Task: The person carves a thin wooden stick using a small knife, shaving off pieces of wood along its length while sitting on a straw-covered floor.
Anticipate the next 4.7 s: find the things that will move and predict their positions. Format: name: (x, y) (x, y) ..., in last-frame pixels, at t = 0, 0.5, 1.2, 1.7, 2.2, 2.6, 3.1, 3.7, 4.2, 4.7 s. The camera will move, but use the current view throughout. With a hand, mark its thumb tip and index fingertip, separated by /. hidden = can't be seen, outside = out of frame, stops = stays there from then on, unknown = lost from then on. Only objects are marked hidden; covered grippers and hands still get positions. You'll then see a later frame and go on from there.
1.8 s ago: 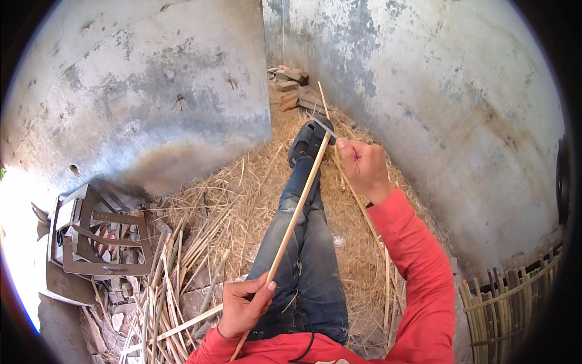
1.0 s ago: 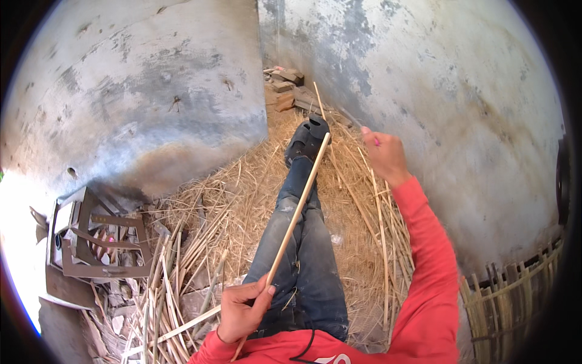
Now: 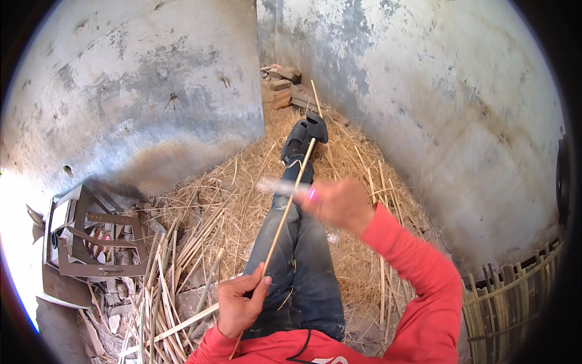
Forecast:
thin bamboo stick: (275, 242) (272, 237) (279, 242) (269, 230) (266, 237) (273, 241) (279, 237) (291, 239) (295, 243) (278, 249)
small knife with pink handle: (296, 190) (343, 135) (293, 217) (294, 216) (279, 200) (325, 135) (331, 134) (360, 112) (356, 114) (310, 188)
left hand: (267, 279)/(264, 266) (264, 283)/(261, 269) (269, 283)/(266, 270) (256, 279)/(258, 270) (257, 277)/(261, 276) (261, 282)/(265, 280) (265, 288)/(267, 277) (269, 295)/(273, 288) (275, 291)/(282, 276) (265, 276)/(278, 260)
right hand: (297, 204)/(323, 201) (344, 138)/(356, 160) (299, 217)/(320, 214) (296, 228)/(323, 224) (283, 208)/(312, 199) (325, 145)/(347, 153) (333, 135)/(350, 156) (357, 116)/(372, 133) (333, 134)/(339, 142) (302, 212)/(322, 185)

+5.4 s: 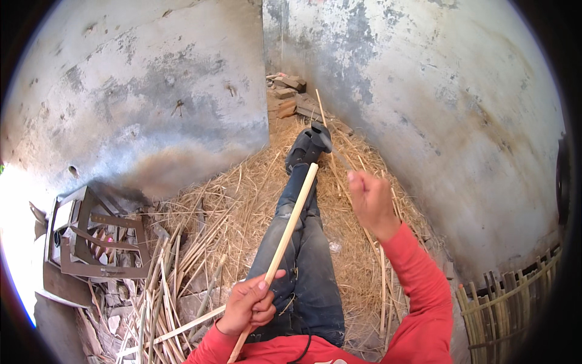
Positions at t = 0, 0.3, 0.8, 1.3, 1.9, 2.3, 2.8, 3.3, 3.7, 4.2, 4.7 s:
thin bamboo stick: (277, 258) (280, 260) (266, 258) (258, 253) (272, 259) (268, 262) (268, 259) (278, 256) (282, 258) (289, 266) (291, 267)
small knife with pink handle: (347, 167) (291, 260) (294, 209) (334, 159) (342, 153) (307, 190) (317, 184) (332, 175) (292, 229) (373, 140) (318, 186)
left hand: (263, 282)/(283, 273) (263, 280)/(286, 278) (250, 277)/(272, 275) (244, 274)/(253, 279) (254, 284)/(276, 291) (254, 280)/(257, 290) (252, 280)/(251, 293) (257, 280)/(285, 276) (272, 283)/(284, 269) (279, 297)/(285, 278) (284, 293)/(287, 274)
right hand: (348, 172)/(359, 191) (292, 263)/(317, 256) (295, 218)/(316, 218) (333, 166)/(348, 182) (343, 159)/(357, 177) (304, 200)/(326, 208) (322, 191)/(334, 214) (336, 184)/(347, 206) (294, 240)/(320, 241) (370, 147)/(377, 172) (305, 213)/(321, 219)

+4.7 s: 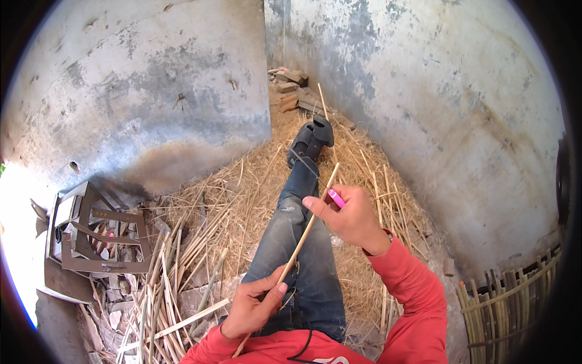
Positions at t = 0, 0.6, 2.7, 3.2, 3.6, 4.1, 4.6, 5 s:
thin bamboo stick: (292, 260) (303, 240) (301, 224) (301, 225) (307, 221) (298, 222) (293, 221) (293, 223)
small knife with pink handle: (320, 178) (378, 147) (346, 143) (342, 146) (360, 113) (340, 134) (341, 148) (316, 174)
left hand: (285, 287)/(288, 267) (259, 307)/(277, 296) (269, 294)/(284, 277) (269, 291)/(282, 276) (270, 291)/(283, 275) (266, 289)/(280, 273) (264, 291)/(280, 277) (266, 285)/(278, 272)
right hand: (307, 205)/(323, 212) (385, 136)/(381, 158) (351, 148)/(353, 161) (348, 146)/(349, 160) (355, 129)/(352, 140) (346, 137)/(346, 150) (354, 143)/(353, 157) (333, 168)/(337, 178)

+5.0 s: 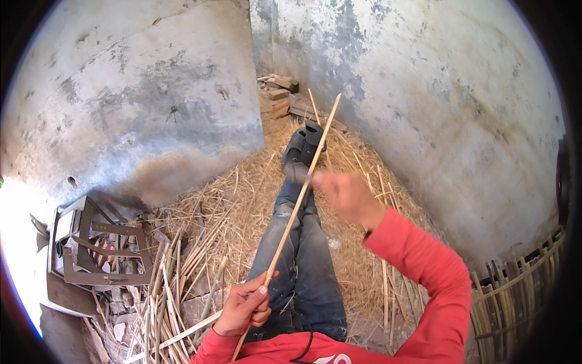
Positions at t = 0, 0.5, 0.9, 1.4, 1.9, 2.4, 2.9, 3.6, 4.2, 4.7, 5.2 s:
thin bamboo stick: (289, 227) (295, 222) (281, 227) (280, 226) (287, 222) (287, 219) (279, 224) (304, 224) (288, 216) (288, 227) (295, 230)
small knife with pink handle: (309, 178) (337, 125) (302, 164) (303, 161) (326, 138) (319, 129) (326, 149) (346, 150) (380, 159) (387, 173) (372, 175)
left hand: (266, 288)/(277, 276) (268, 291)/(281, 277) (264, 287)/(275, 273) (261, 287)/(275, 274) (266, 286)/(279, 275) (265, 288)/(277, 274) (258, 291)/(271, 279) (252, 286)/(265, 281) (224, 265)/(225, 270) (229, 269)/(229, 275) (237, 264)/(233, 265)
right hand: (325, 171)/(330, 181) (342, 126)/(343, 143) (318, 146)/(323, 159) (318, 146)/(322, 159) (334, 140)/(336, 155) (329, 126)/(332, 141) (336, 148)/(342, 165) (340, 160)/(352, 167) (380, 166)/(375, 182) (389, 180)/(384, 196) (375, 181)/(372, 194)

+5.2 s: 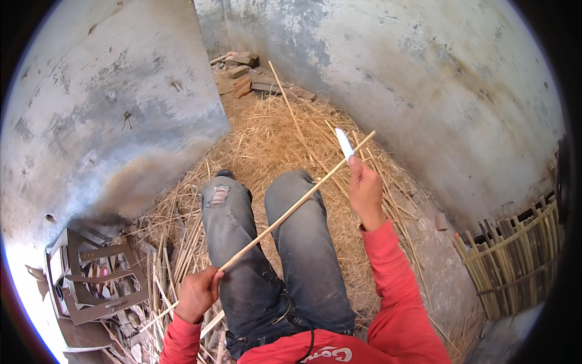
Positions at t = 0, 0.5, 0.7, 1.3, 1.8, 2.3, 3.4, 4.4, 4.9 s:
thin bamboo stick: (273, 226) (277, 223) (277, 223) (272, 222) (273, 225) (273, 225) (266, 229) (269, 224) (281, 208)
small knife with pink handle: (348, 153) (354, 157) (360, 150) (340, 146) (358, 139) (341, 147) (332, 152) (355, 135) (309, 172)
left hand: (221, 274)/(217, 276) (223, 273)/(219, 276) (222, 272)/(218, 276) (220, 272)/(217, 273) (219, 274)/(217, 270) (224, 273)/(222, 271) (201, 301)/(200, 289) (190, 292)/(189, 289) (208, 277)/(209, 272)
right hand: (354, 159)/(351, 173) (358, 163)/(355, 178) (362, 159)/(352, 170) (348, 150)/(346, 168) (354, 148)/(355, 166) (339, 159)/(337, 173) (338, 153)/(342, 173) (352, 148)/(347, 158) (321, 176)/(320, 188)

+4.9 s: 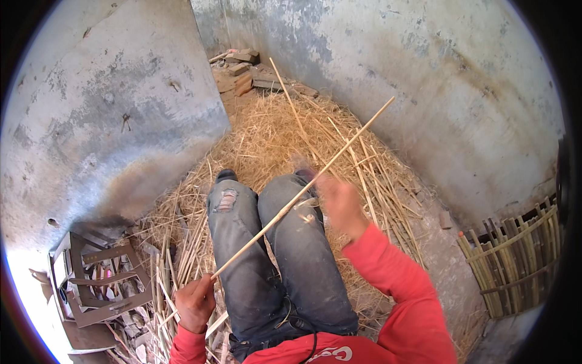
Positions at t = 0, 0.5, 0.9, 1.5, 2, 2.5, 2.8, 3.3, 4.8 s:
thin bamboo stick: (284, 211) (286, 209) (281, 210) (277, 210) (271, 223) (267, 226) (270, 226) (282, 211) (285, 209)
small knife with pink handle: (312, 175) (372, 121) (337, 143) (332, 141) (369, 121) (320, 167) (313, 179) (315, 169) (302, 178)
left hand: (211, 281)/(211, 277) (214, 281)/(213, 275) (212, 284)/(211, 278) (208, 284)/(207, 280) (191, 293)/(191, 287) (189, 294)/(189, 289) (194, 292)/(193, 286) (212, 283)/(211, 278) (224, 285)/(223, 279)
right hand: (325, 179)/(323, 191) (369, 130)/(365, 145) (342, 149)/(343, 161) (338, 149)/(341, 165) (375, 122)/(376, 137) (327, 171)/(329, 179) (317, 186)/(319, 191) (321, 176)/(321, 184) (315, 185)/(314, 189)

